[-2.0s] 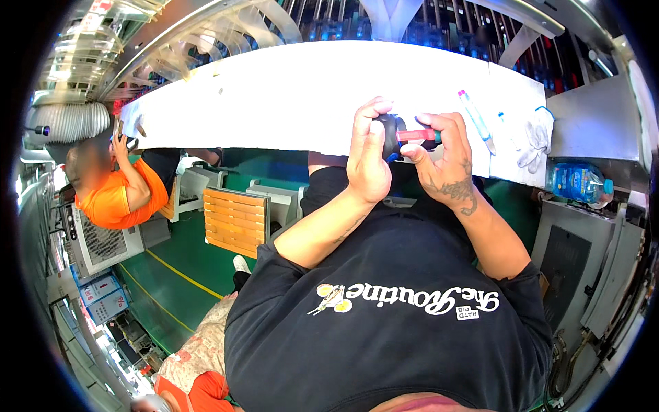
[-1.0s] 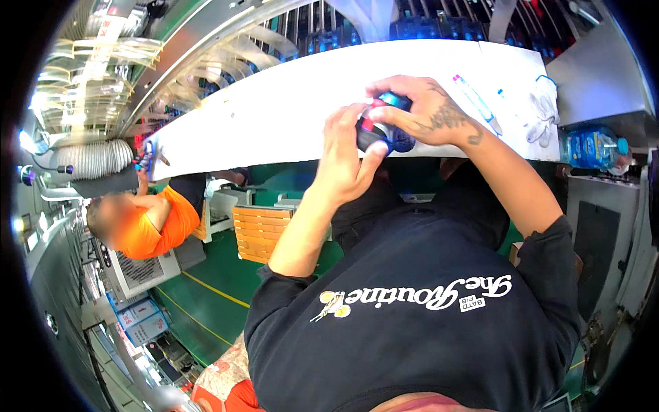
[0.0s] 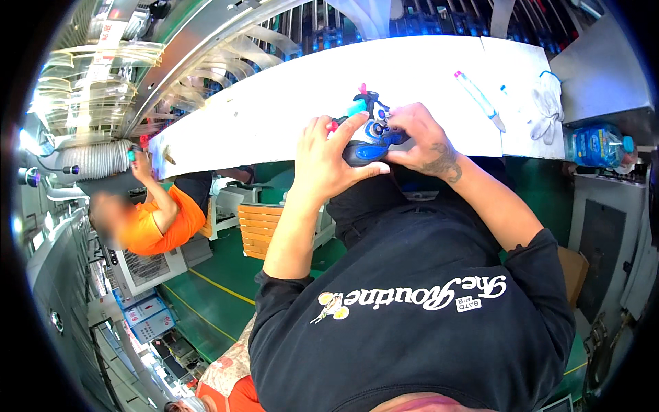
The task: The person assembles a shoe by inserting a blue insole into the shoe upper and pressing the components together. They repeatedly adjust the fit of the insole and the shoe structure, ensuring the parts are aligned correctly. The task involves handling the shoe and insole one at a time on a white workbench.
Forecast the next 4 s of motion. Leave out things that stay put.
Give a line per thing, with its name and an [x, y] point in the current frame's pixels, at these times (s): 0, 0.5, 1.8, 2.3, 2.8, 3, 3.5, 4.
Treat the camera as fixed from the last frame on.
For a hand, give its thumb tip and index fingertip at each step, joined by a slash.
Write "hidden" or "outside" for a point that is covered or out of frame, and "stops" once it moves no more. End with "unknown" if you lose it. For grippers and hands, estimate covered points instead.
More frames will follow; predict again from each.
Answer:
black and blue sneaker with sole: [367, 132] [370, 129] [366, 131] [363, 129] [371, 125] [371, 128] [379, 117] [441, 114]
left hand: [380, 173]/[363, 117] [377, 167]/[360, 113] [373, 164]/[358, 117] [370, 154]/[357, 116] [373, 155]/[361, 117] [373, 155]/[364, 118] [378, 148]/[377, 104] [422, 137]/[423, 85]
right hand: [386, 154]/[391, 133] [388, 150]/[398, 133] [385, 153]/[390, 127] [381, 149]/[384, 117] [384, 145]/[384, 105] [380, 141]/[385, 105] [384, 130]/[393, 103] [465, 74]/[470, 61]

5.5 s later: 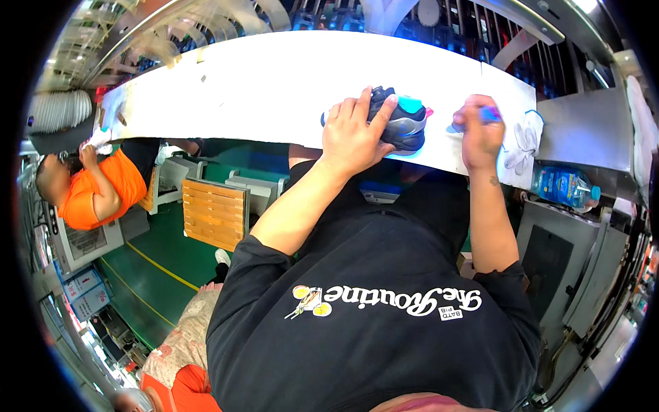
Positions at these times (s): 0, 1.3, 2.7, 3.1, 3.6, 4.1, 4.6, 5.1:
black and blue sneaker with sole: [389, 122] [388, 120] [384, 126] [404, 124] [377, 117] [328, 118] [371, 121] [371, 131]
blue utility knife with pink end: [480, 117] [448, 100] [451, 120] stops
left hand: [384, 145]/[397, 98] [403, 147]/[403, 103] [396, 154]/[399, 114] [408, 169]/[397, 90] [366, 138]/[375, 81] [311, 114]/[300, 93] [354, 111]/[341, 89] [372, 175]/[364, 112]
right hand: [463, 102]/[457, 103] [453, 70]/[440, 92] [388, 149]/[409, 120] [418, 138]/[421, 94] [381, 139]/[385, 86] [412, 112]/[431, 88] [415, 134]/[440, 99] [381, 152]/[385, 104]

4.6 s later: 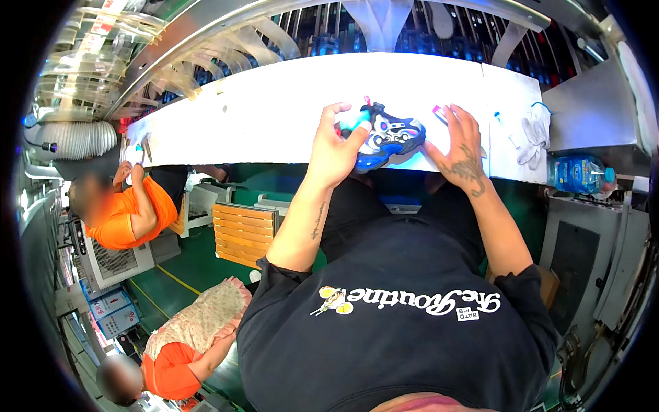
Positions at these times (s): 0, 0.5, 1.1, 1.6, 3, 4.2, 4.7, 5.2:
black and blue sneaker with sole: [383, 136] [384, 145] [390, 145] [404, 150] [403, 149] [465, 159] [415, 126] [393, 158]
blue utility knife with pink end: [443, 116] [443, 116] [454, 118] [465, 121] [447, 128] [474, 106] stops
left hand: [367, 128]/[352, 108] [389, 186]/[374, 128] [389, 175]/[377, 137] [402, 183]/[405, 141] [411, 180]/[407, 143] [440, 182]/[441, 142] [355, 141]/[336, 121] [371, 140]/[356, 114]
right hand: [428, 143]/[447, 107] [397, 165]/[394, 118] [422, 151]/[431, 105] [457, 104]/[450, 116] [459, 94]/[447, 117] [469, 167]/[476, 148] [420, 152]/[436, 124] [413, 188]/[433, 145]

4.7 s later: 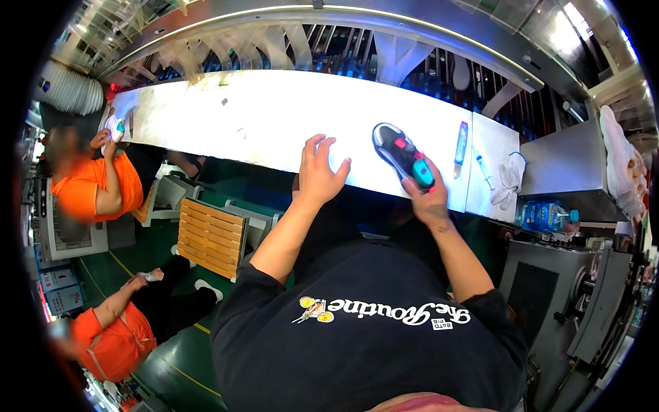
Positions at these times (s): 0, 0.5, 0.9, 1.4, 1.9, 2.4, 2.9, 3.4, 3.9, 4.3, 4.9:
black and blue sneaker with sole: [404, 157] [380, 182] [386, 172] hidden hidden hidden hidden hidden hidden hidden hidden
black and silver shoe upper: hidden hidden hidden hidden hidden hidden hidden [435, 104] [358, 129] stops
black shoe sole: hidden hidden hidden hidden hidden hidden hidden hidden hidden outside [255, 30]
left hand: [346, 161]/[333, 139] [362, 162]/[353, 136] [356, 150]/[352, 134] [367, 152]/[360, 143] [385, 140]/[379, 132] [478, 83]/[474, 69] [481, 98]/[478, 79] [432, 139]/[437, 130] [278, 1]/outside [178, 10]/[168, 6] [240, 75]/[237, 74]
right hand: [405, 181]/[423, 157] [392, 213]/[418, 176] [393, 204]/[409, 168] unknown

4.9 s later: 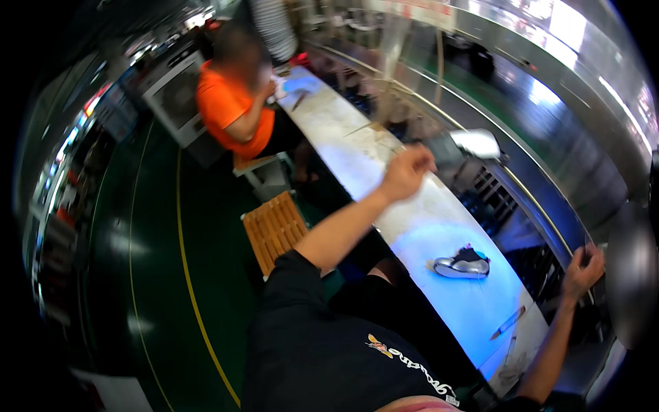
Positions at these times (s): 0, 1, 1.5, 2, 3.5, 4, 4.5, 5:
black and silver shoe upper: [462, 265] [464, 266] [458, 271] [454, 277] [432, 296] [431, 296] [431, 297] [440, 292]
black shoe sole: [463, 147] [466, 316] [462, 310] [464, 312] [456, 303] [456, 303] [456, 303] [458, 309]
left hand: [432, 167]/[430, 165] [446, 283]/[466, 267] [439, 298]/[464, 278] [455, 296]/[459, 292] [463, 289]/[465, 286] [460, 291]/[461, 288] [459, 293]/[462, 291] [464, 299]/[466, 297]
right hand: [584, 251]/[589, 246] [475, 318]/[485, 311] [462, 315]/[470, 310] [471, 308]/[475, 306] [465, 300]/[467, 298] [463, 302]/[466, 299] [460, 303]/[465, 299] [467, 305]/[470, 303]

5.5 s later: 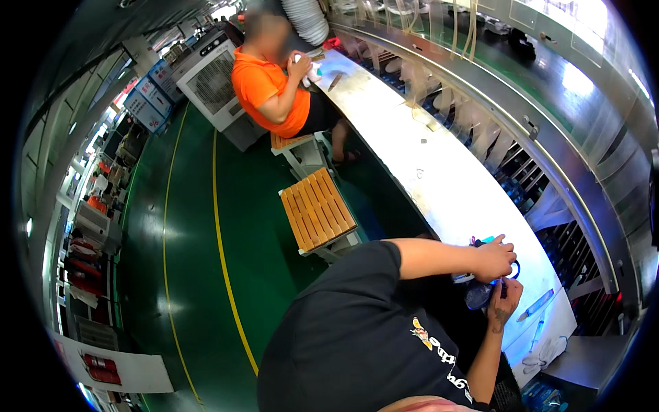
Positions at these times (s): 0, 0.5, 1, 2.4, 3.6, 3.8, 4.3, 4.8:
black and silver shoe upper: [472, 260] [493, 261] [491, 284] [492, 297] [488, 303] [488, 303] [489, 308] [487, 310]
black shoe sole: [488, 288] [495, 291] [468, 311] [470, 321] [472, 323] [473, 321] [476, 328] [475, 327]
left hand: [495, 275]/[502, 274] [478, 280]/[487, 264] [471, 296]/[491, 286] [470, 318]/[469, 305] [460, 326]/[469, 306] [462, 323]/[472, 304] [463, 330]/[475, 308] [463, 331]/[470, 310]
right hand: [499, 284]/[504, 279] [489, 304]/[493, 298] [481, 313]/[484, 310] [477, 323]/[484, 325] [476, 328]/[491, 315] [474, 329]/[489, 316] [477, 333]/[494, 326] [478, 330]/[491, 325]

